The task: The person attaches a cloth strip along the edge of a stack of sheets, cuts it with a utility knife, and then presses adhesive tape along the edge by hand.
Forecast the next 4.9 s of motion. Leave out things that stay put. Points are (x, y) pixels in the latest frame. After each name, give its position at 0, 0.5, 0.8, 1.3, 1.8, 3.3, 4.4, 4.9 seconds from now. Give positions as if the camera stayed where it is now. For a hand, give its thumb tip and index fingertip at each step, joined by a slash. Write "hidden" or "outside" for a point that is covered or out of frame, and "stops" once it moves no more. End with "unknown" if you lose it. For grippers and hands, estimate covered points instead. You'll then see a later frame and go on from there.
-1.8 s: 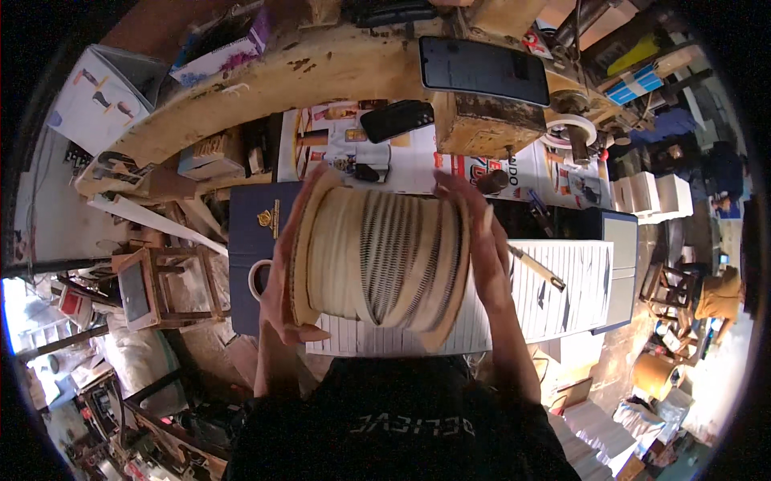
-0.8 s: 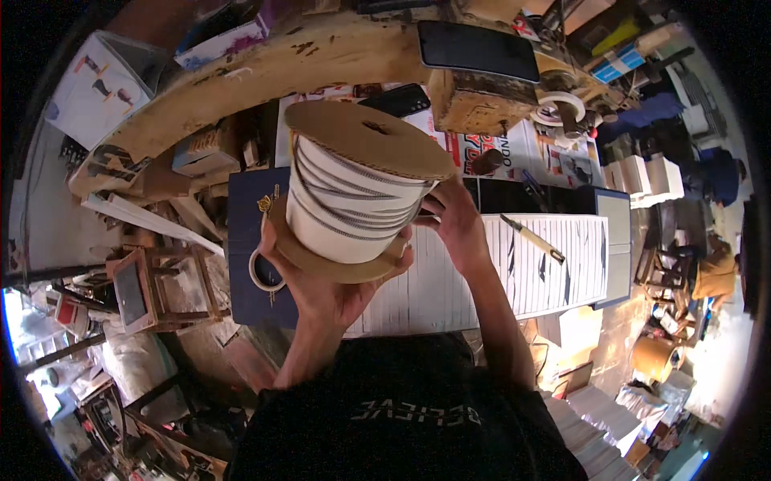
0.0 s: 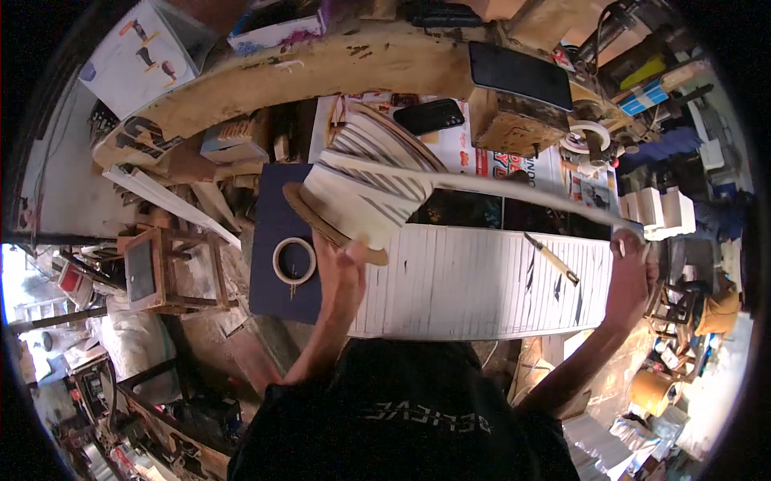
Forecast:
cardboard spool of white cloth strip: (365, 183) (349, 177) (384, 146) (408, 148) (454, 182) (389, 163) stops
white cloth strip: (518, 190) (473, 305) (515, 239) (530, 287) (576, 307) (433, 289) (433, 273) (433, 273)
left hand: (343, 243)/(332, 196) (321, 215)/(289, 180) (377, 171)/(332, 112) (410, 148)/(367, 111) (463, 211)/(422, 135) (477, 299)/(468, 289) (394, 406)/(396, 399) (373, 412)/(379, 408)
right hand: (641, 261)/(642, 241) (672, 314)/(667, 294) (662, 376)/(667, 358) (661, 428)/(669, 419) (682, 427)/(694, 419) (579, 297)/(586, 294) (509, 380)/(510, 380) (511, 372)/(511, 371)

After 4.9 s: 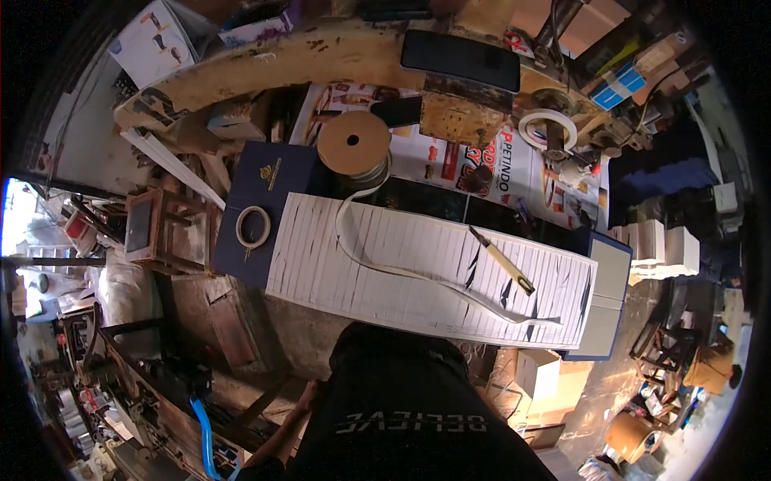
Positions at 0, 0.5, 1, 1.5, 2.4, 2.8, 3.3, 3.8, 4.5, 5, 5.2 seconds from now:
white cloth strip: (407, 274) (407, 274) (407, 274) (407, 274) (407, 274) (407, 274) (357, 260) (359, 267) (353, 268) (359, 267) (362, 265)
thin roll of white tape: (253, 226) (253, 226) (253, 226) (268, 215) (549, 346) (573, 361) (537, 346) (534, 341) (538, 341) stops
left hand: (323, 389)/(330, 388) (317, 378)/(317, 364) (270, 304)/(264, 287) (279, 226)/(275, 218) (532, 282)/(552, 253) (526, 394)/(562, 311) (537, 339)/(532, 336) (538, 330)/(527, 329) (537, 329)/(531, 328) (541, 332)/(537, 331) (539, 331)/(537, 327)
right hand: (468, 388)/(468, 387) (473, 375)/(473, 370) (438, 121)/(472, 96) (495, 108)/(523, 99) (495, 358)/(514, 338) (535, 372)/(528, 357) (554, 347)/(562, 335) (556, 338)/(564, 333) (563, 343)/(573, 337) (560, 338)/(568, 332) (562, 338)/(568, 332)

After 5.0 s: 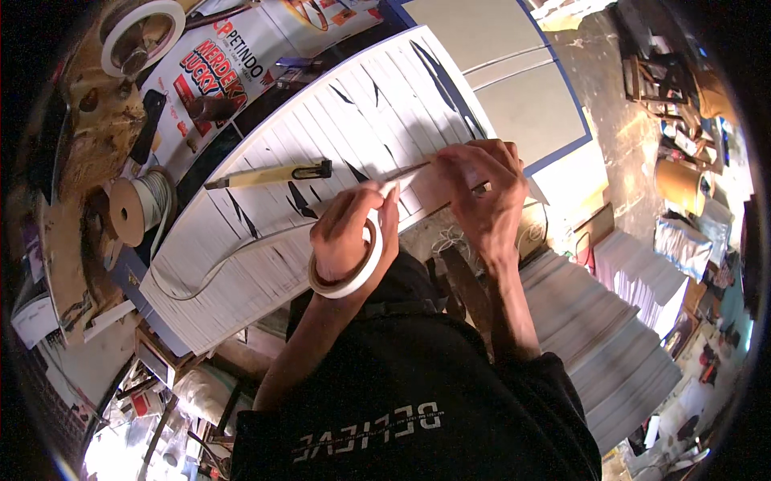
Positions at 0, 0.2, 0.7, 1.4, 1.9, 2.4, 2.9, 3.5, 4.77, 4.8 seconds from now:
white cloth strip: (279, 236) (278, 233) (277, 232) (295, 192) (286, 191) (276, 202) (275, 198) (269, 221) stops
thin roll of white tape: (346, 255) (341, 257) (344, 253) (345, 254) (341, 238) (319, 248) (319, 244) (311, 252) (318, 246) (318, 245)
left hand: (396, 193)/(381, 202) (390, 195)/(376, 198) (388, 187)/(378, 192) (398, 201)/(388, 183) (393, 181)/(387, 176) (373, 198)/(359, 179) (375, 187)/(369, 182) (369, 201)/(356, 184) (374, 198)/(366, 189) (373, 197)/(365, 188)
right hand: (446, 167)/(448, 152) (450, 164)/(450, 151) (447, 165)/(450, 151) (444, 178)/(444, 161) (450, 171)/(447, 157) (432, 182)/(431, 160) (444, 171)/(440, 155) (434, 171)/(428, 156) (436, 171)/(435, 155) (438, 170)/(436, 154)

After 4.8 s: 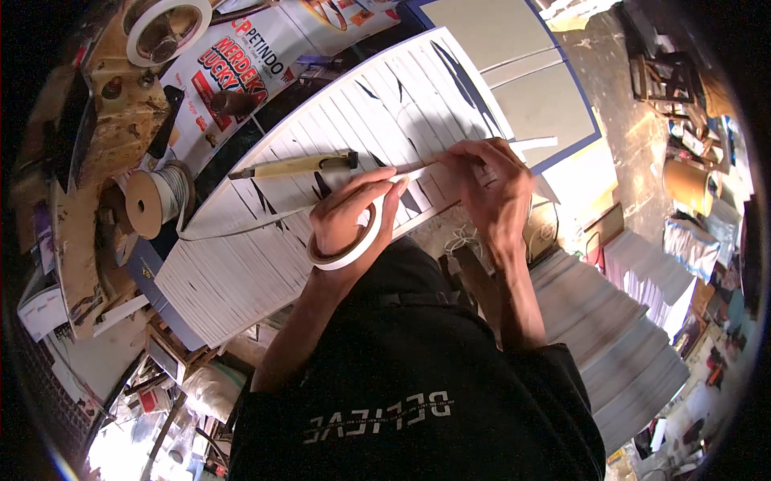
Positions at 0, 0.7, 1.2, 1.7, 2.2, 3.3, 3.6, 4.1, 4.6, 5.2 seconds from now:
white cloth strip: (295, 213) (302, 213) (301, 215) (300, 216) (294, 206) (294, 196) (246, 174) (362, 174) (262, 149) (485, 159)
thin roll of white tape: (345, 233) (352, 238) (344, 244) (350, 244) (337, 248) (365, 243) (378, 222) (398, 202) (394, 204) hidden
left hand: (397, 189)/(390, 180) (404, 189)/(396, 183) (397, 194)/(389, 187) (397, 193)/(389, 192) (382, 201)/(372, 198) (395, 197)/(390, 194) (406, 192)/(397, 188) (429, 198)/(419, 192) (433, 210)/(424, 202) (427, 214)/(419, 205)
right hand: (458, 165)/(457, 150) (418, 179)/(416, 163) (464, 162)/(466, 150) (446, 169)/(441, 161) (442, 167)/(441, 155) (424, 177)/(436, 162) (247, 209)/(224, 195) (190, 184)/(150, 196) (193, 210)/(178, 194) (196, 220)/(165, 170)

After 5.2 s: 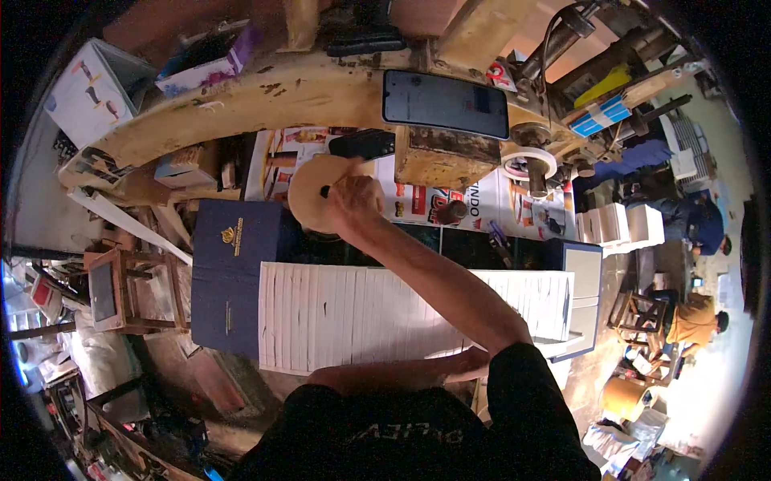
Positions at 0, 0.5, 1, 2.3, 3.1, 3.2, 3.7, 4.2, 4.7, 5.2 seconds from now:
cardboard spool of white cloth strip: (326, 195) (325, 183) (319, 185) (330, 169) stops
white cloth strip: (557, 346) (549, 349) (548, 349) (450, 304) (520, 341) (523, 341) (526, 338) (524, 337) (525, 341) (512, 337)
thin roll of white tape: hidden hidden hidden (477, 343) (471, 344) (475, 343) (478, 349) (478, 354) (486, 357) (466, 350)
left hand: (505, 362)/(505, 354) (509, 363)/(508, 355) (514, 363)/(514, 354) (512, 344)/(507, 342) (505, 340)/(506, 334) (506, 339)/(507, 333) (507, 338)/(508, 334) (508, 339)/(510, 336) (515, 343)/(520, 340) (495, 343)/(497, 335)
right hand: (330, 244)/(335, 174) (313, 233)/(332, 188) (320, 231)/(317, 151) (527, 354)/(531, 346) (547, 348)/(551, 342) (544, 348)/(549, 342) (543, 348)/(551, 346) (539, 348)/(553, 345) (532, 348)/(536, 341) (531, 346)/(537, 339)

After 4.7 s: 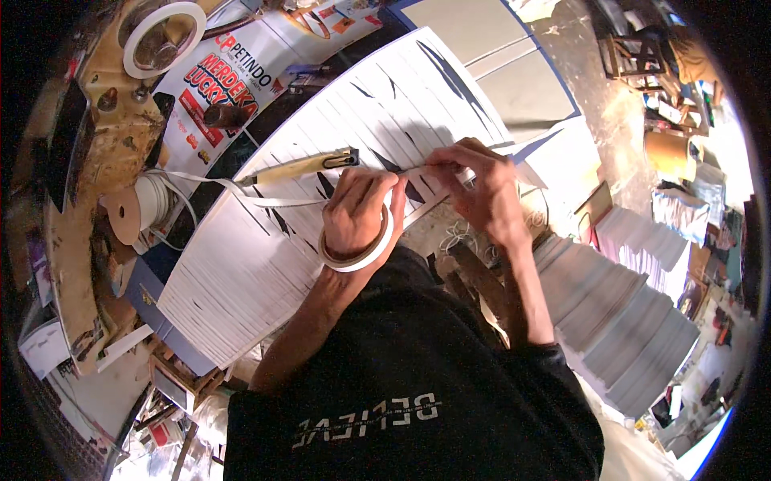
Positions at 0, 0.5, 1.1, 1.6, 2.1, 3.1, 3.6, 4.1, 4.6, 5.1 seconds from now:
white cloth strip: (412, 172) (384, 183) (386, 178) (368, 180) (371, 182) (367, 184) (363, 183) (348, 186) (328, 195) (351, 190)
thin roll of white tape: (357, 237) (312, 254) (316, 254) (312, 250) (294, 252) (296, 253) (282, 249) (285, 250) (267, 268) (279, 255)
left hand: (401, 185)/(394, 180) (361, 208)/(349, 201) (356, 197)/(349, 195) (358, 197)/(347, 191) (339, 198)/(326, 199) (335, 203)/(326, 185) (320, 200)/(309, 198) (323, 200)/(311, 200) (308, 216)/(295, 207) (316, 202)/(307, 195)
right hand: (435, 172)/(436, 158) (435, 169)/(436, 154) (436, 167)/(436, 154) (392, 181)/(386, 167) (420, 171)/(421, 159) (416, 176)/(414, 164) (425, 176)/(423, 164) (380, 184)/(374, 171) (380, 181)/(378, 170) (405, 181)/(403, 167)

